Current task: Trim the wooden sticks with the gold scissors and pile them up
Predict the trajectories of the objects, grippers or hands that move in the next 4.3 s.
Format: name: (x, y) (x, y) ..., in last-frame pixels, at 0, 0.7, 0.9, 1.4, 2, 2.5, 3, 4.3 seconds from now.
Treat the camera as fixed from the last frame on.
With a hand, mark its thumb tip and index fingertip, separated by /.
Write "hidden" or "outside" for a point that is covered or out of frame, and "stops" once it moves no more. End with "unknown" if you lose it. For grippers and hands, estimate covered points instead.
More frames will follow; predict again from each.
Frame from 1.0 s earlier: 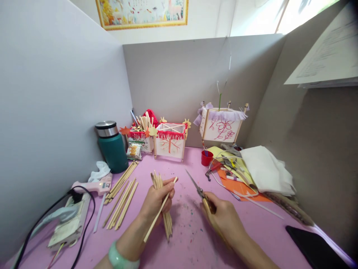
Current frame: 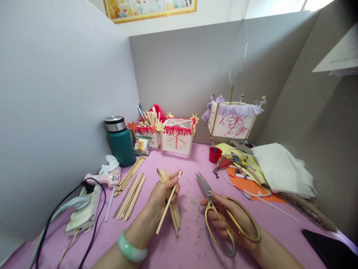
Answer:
gold scissors: (220, 212) (223, 210) (224, 210) (223, 208) (223, 209) (225, 213) (213, 201) (210, 206)
bundle of wooden sticks: (169, 200) (165, 186) (169, 185) (134, 185) (135, 185) (168, 194) (168, 195) (171, 203)
wooden stick: (135, 197) (135, 197) (135, 197) hidden hidden (177, 198) (174, 203) (170, 209)
left hand: (181, 177)/(185, 175) (178, 175)/(178, 173) (180, 176)/(181, 179) (142, 184)/(140, 182) (146, 183)/(144, 182) (186, 180)/(184, 178) (184, 182)/(185, 177) (188, 187)/(182, 196)
right hand: (211, 193)/(202, 203) (215, 190)/(205, 199) (215, 190)/(206, 198) (214, 192)/(206, 199) (212, 192)/(206, 200) (210, 198)/(205, 203) (209, 201)/(208, 193) (211, 206)/(206, 193)

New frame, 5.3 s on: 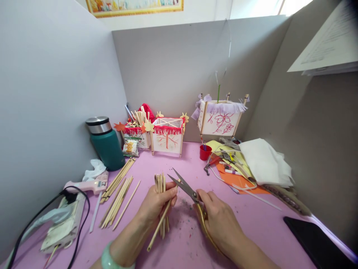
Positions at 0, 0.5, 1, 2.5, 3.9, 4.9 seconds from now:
left hand: (181, 191)/(175, 197) (179, 189)/(176, 195) (180, 189)/(180, 193) (176, 185)/(178, 182) (175, 186)/(173, 189) (176, 186)/(173, 189)
right hand: (201, 205)/(196, 194) (202, 206)/(196, 189) (201, 204)/(198, 203) (203, 203)/(198, 199) (203, 204)/(197, 193) (203, 203)/(197, 194)

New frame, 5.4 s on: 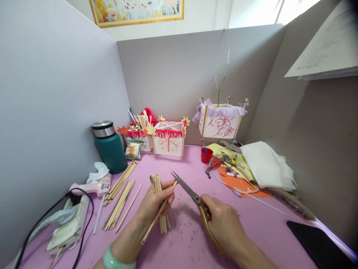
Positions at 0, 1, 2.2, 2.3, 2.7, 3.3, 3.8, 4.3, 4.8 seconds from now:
gold scissors: (201, 207) (210, 209) (221, 201) (222, 200) (214, 203) (200, 204) (199, 207) stops
bundle of wooden sticks: (161, 204) (158, 202) (169, 219) (170, 219) (171, 219) (161, 205) (164, 206) stops
wooden stick: (159, 212) (184, 198) (184, 219) (185, 219) (175, 230) (160, 210) (162, 214) (165, 215) (164, 218)
left hand: (175, 188)/(178, 183) (169, 177)/(169, 182) (193, 211)/(197, 206) (193, 212)/(197, 207) (193, 211)/(199, 203) (176, 186)/(177, 186) (180, 188)/(180, 189) (183, 188)/(186, 184) (182, 189)/(183, 184)
right hand: (204, 206)/(201, 207) (195, 207)/(195, 203) (210, 185)/(205, 189) (210, 186)/(206, 189) (202, 195)/(200, 194) (202, 204)/(198, 193) (204, 207)/(198, 192) (204, 207)/(199, 192) (204, 207)/(200, 205)

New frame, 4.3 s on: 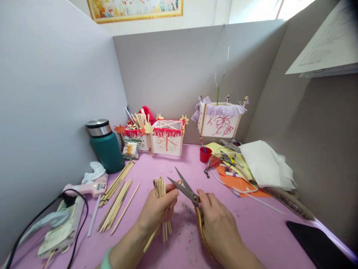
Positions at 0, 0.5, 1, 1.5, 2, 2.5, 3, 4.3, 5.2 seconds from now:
gold scissors: (198, 207) (199, 208) (199, 205) (199, 209) (201, 204) (206, 204) (199, 206) stops
wooden stick: (162, 217) (161, 221) (160, 216) (160, 218) (157, 213) (156, 213) (158, 214) (162, 223) (160, 222)
left hand: (180, 189)/(184, 185) (180, 191)/(181, 184) (176, 188)/(178, 187) (177, 189)/(178, 181) (172, 187)/(178, 181) (170, 186)/(177, 181) (174, 187)/(175, 189) (182, 193)/(182, 195) (178, 190)/(180, 191)
right hand: (202, 208)/(198, 193) (202, 208)/(198, 206) (202, 207)/(196, 197) (201, 209)/(197, 209) (202, 204)/(197, 200) (195, 205)/(195, 208) (202, 206)/(196, 191) stops

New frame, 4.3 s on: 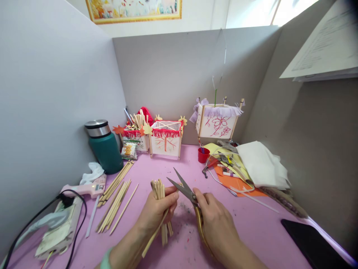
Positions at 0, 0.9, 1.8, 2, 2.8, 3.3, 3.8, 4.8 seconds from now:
gold scissors: (197, 206) (196, 206) (196, 205) (197, 207) (212, 201) (209, 205) (210, 205) (198, 204)
bundle of wooden sticks: (162, 211) (161, 211) (161, 208) (160, 210) (159, 209) (148, 199) (126, 198) (156, 205)
wooden stick: (161, 222) (159, 221) (160, 215) (159, 218) (159, 214) hidden hidden hidden
wooden stick: (124, 209) (124, 209) (124, 209) (124, 209) (124, 209) hidden hidden (159, 212)
left hand: (180, 192)/(181, 195) (177, 190)/(178, 191) (175, 188)/(176, 191) (176, 190)/(177, 194) (173, 189)/(178, 182) (163, 179)/(164, 182) (139, 191)/(135, 193) (172, 191)/(170, 185)
right hand: (203, 208)/(194, 191) (202, 206)/(193, 191) (200, 206)/(193, 193) (201, 207)/(195, 198) (200, 195)/(197, 197) (197, 196)/(195, 204) (198, 197)/(204, 213) (201, 204)/(196, 195)

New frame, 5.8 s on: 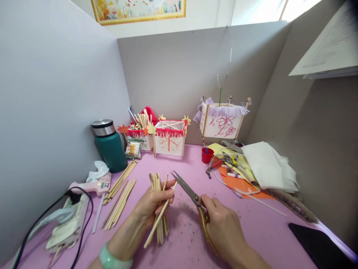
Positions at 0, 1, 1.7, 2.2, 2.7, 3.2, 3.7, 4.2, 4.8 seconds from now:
gold scissors: (201, 208) (210, 211) (217, 210) (206, 201) (201, 204) (201, 207) stops
bundle of wooden sticks: (159, 208) (163, 206) (170, 227) (163, 210) (164, 210) (165, 214) stops
wooden stick: (161, 214) (179, 194) (174, 231) (161, 209) (162, 211) (162, 214) (161, 214) (159, 210) (158, 211)
left hand: (174, 194)/(174, 184) (171, 181)/(170, 181) (193, 223)/(204, 222) (176, 189)/(181, 184) (177, 187)/(176, 188) (179, 190)/(178, 188) (178, 190)/(181, 185) (174, 188)/(175, 184) (174, 189)/(177, 182)
right hand: (204, 207)/(200, 205) (195, 210)/(193, 204) (206, 215)/(200, 209) (206, 202)/(201, 192) (207, 206)/(200, 193) (207, 208)/(199, 195) (204, 206)/(199, 200) (204, 206)/(197, 193) (203, 207)/(198, 202)

